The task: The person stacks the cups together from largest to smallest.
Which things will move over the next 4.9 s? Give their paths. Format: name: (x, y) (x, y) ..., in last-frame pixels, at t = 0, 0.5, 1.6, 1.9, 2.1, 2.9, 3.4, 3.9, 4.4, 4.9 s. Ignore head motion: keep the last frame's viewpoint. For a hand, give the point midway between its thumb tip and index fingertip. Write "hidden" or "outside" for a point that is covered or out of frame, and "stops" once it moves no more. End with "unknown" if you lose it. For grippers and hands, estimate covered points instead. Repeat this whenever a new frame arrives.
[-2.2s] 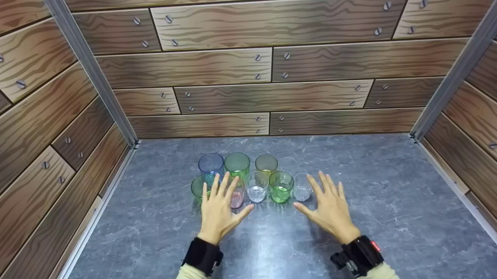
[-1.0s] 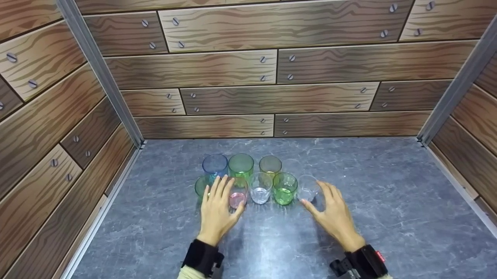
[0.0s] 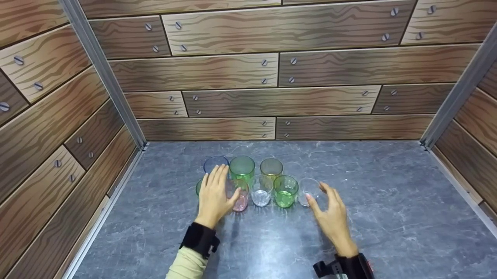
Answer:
left hand: (241, 180) (235, 173) (229, 165) stops

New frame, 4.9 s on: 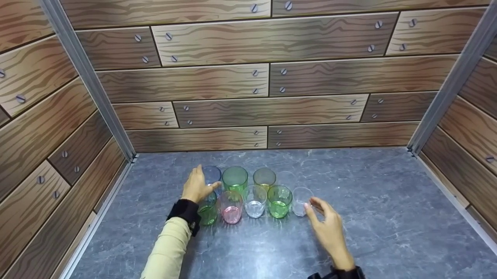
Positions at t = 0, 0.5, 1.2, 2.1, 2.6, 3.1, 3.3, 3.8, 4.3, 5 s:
blue translucent cup: (210, 178) (209, 174) (208, 171) (209, 168) (207, 169) (207, 174) (205, 176) (203, 182) (201, 190) (201, 195)
left hand: (219, 177) (218, 172) (217, 169) (218, 167) (217, 168) (215, 172) (214, 175) (211, 180) (208, 186) (209, 191)

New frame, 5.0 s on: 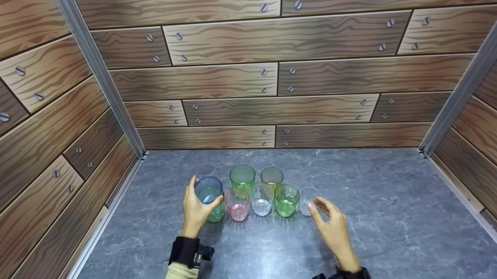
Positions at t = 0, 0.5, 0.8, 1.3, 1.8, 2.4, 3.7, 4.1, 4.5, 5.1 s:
left hand: (217, 188) (217, 188) (215, 189) (215, 192) (214, 199) stops
right hand: (318, 203) (318, 203) (317, 203) (318, 203) (317, 203) (316, 204) (300, 203) (299, 201) (296, 199) (290, 198)

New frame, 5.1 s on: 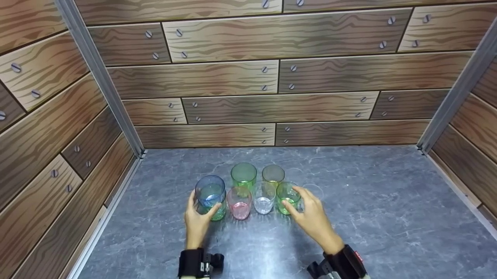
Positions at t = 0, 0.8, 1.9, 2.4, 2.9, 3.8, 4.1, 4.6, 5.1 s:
right hand: (293, 195) (288, 197) (278, 193) (274, 190) (271, 188) (264, 185) (263, 185) (260, 183) (259, 180)

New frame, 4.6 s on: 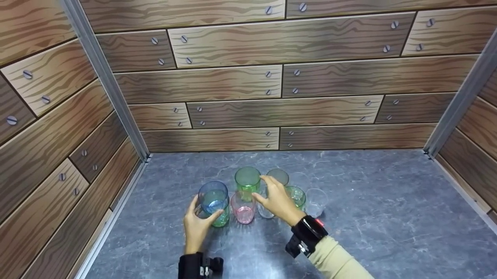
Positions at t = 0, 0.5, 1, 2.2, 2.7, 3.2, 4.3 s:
right hand: (264, 187) (263, 184) (262, 183) (257, 180) stops

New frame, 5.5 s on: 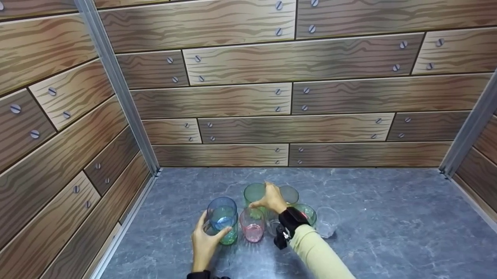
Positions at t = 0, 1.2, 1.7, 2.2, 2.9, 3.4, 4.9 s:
large green translucent cup: (256, 198) (256, 197) (257, 195) (255, 194) (256, 192) (256, 190) (256, 187)
right hand: (264, 196) (264, 196) (264, 194) (263, 193) (264, 191) (263, 189) (263, 185)

